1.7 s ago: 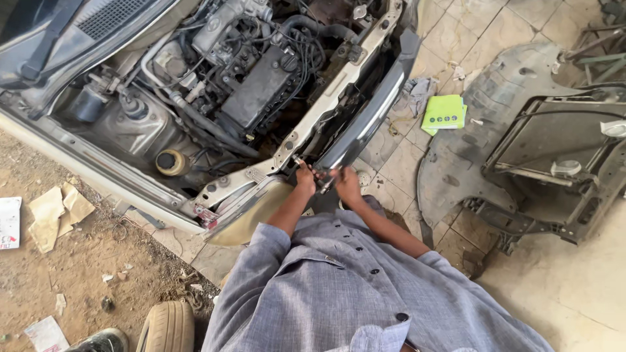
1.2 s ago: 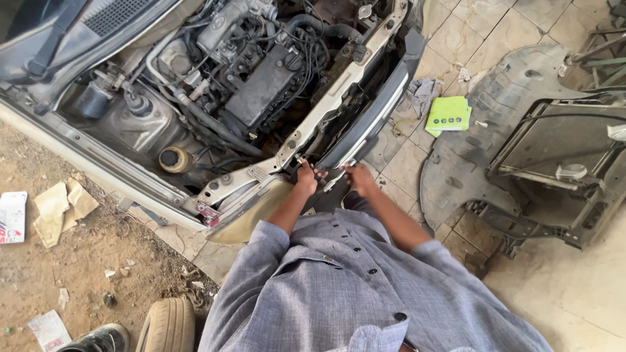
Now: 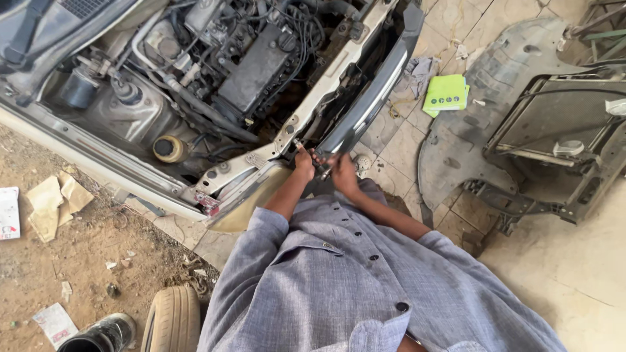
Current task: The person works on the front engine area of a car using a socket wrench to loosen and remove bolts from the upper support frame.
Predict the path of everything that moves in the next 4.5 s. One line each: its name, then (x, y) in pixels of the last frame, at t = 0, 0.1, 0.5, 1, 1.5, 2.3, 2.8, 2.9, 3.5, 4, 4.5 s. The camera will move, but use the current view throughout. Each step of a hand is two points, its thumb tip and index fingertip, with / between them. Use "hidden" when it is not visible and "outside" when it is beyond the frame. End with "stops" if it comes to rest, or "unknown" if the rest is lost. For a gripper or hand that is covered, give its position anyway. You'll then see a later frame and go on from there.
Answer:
ratchet socket wrench with black handle and extension: (327, 171) (317, 168) (337, 165) (328, 168) (333, 167) (340, 169) (335, 172) (341, 177) (303, 187) (284, 214) (282, 209)
left hand: (298, 140)/(315, 148) (296, 142)/(314, 148) (300, 139)/(315, 146) (309, 137)/(314, 146) (309, 140)/(316, 145) (312, 139)/(319, 147) (325, 143)/(329, 150) (329, 143)/(333, 152) (290, 141)/(301, 150) (263, 168)/(275, 176) (261, 162)/(274, 170)
right hand: (330, 161)/(334, 158) (318, 178)/(318, 172) (346, 143)/(346, 148) (331, 165)/(334, 161) (335, 158)/(338, 159) (349, 148)/(348, 151) (336, 193)/(332, 182) (338, 197)/(337, 188) (335, 137)/(332, 139) (305, 117)/(305, 127) (307, 122)/(311, 129)

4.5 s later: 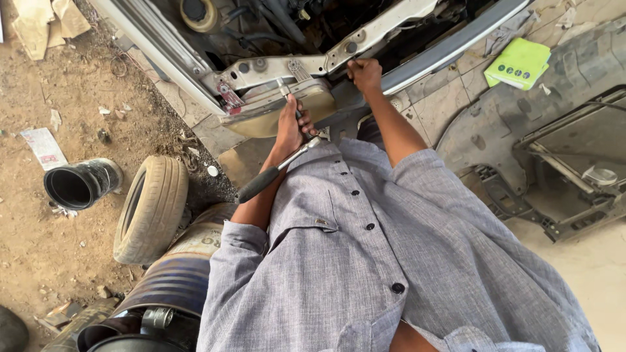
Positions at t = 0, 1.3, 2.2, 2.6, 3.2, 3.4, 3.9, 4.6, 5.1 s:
right hand: (351, 63)/(352, 72) (345, 60)/(335, 73) (338, 74)/(343, 74) (341, 66)/(335, 76) (343, 67)/(334, 79) (339, 69)/(337, 76) (339, 64)/(333, 77) (340, 64)/(333, 76) (339, 73)/(341, 72)

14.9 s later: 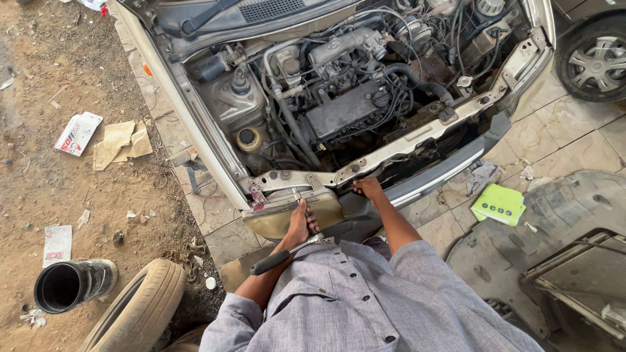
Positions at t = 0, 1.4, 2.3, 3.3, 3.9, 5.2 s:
ratchet socket wrench with black handle and extension: (302, 244) (305, 245) (330, 220) (376, 236) (379, 234) (379, 228)
left hand: (303, 197)/(308, 208) (306, 199)/(310, 210) (318, 189)/(319, 200) (367, 224)/(364, 220) (369, 222)/(367, 220) (370, 215)/(367, 220)
right hand: (351, 178)/(351, 186) (353, 182)/(346, 187) (343, 235)/(340, 213) (384, 226)/(382, 229) (388, 222)/(389, 223) (387, 217)/(389, 217)

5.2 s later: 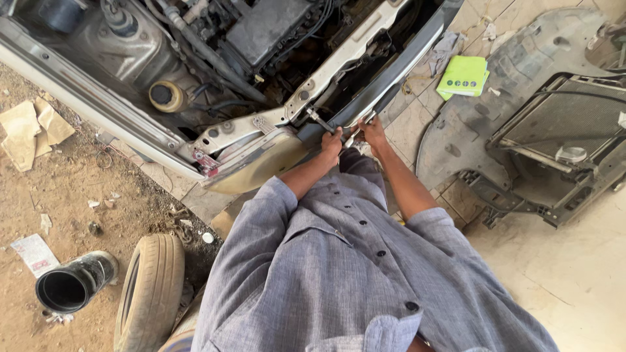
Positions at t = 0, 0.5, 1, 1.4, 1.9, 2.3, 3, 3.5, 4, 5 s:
ratchet socket wrench with black handle and extension: (354, 134) (349, 144) (348, 143) (331, 144) (346, 132) stops
left hand: (341, 123)/(340, 129) (337, 132)/(340, 136) (332, 129)/(334, 135) (328, 120)/(332, 128) (324, 118)/(329, 124) (325, 123)/(329, 126) (324, 117)/(328, 125) stops
right hand: (360, 119)/(361, 118) (354, 138)/(358, 137) (363, 127)/(370, 118) (331, 160)/(331, 148) (367, 108)/(371, 104) (357, 118)/(369, 105) (347, 138)/(342, 127) (346, 137)/(343, 133) (348, 129)/(365, 111) (362, 117)/(368, 108)

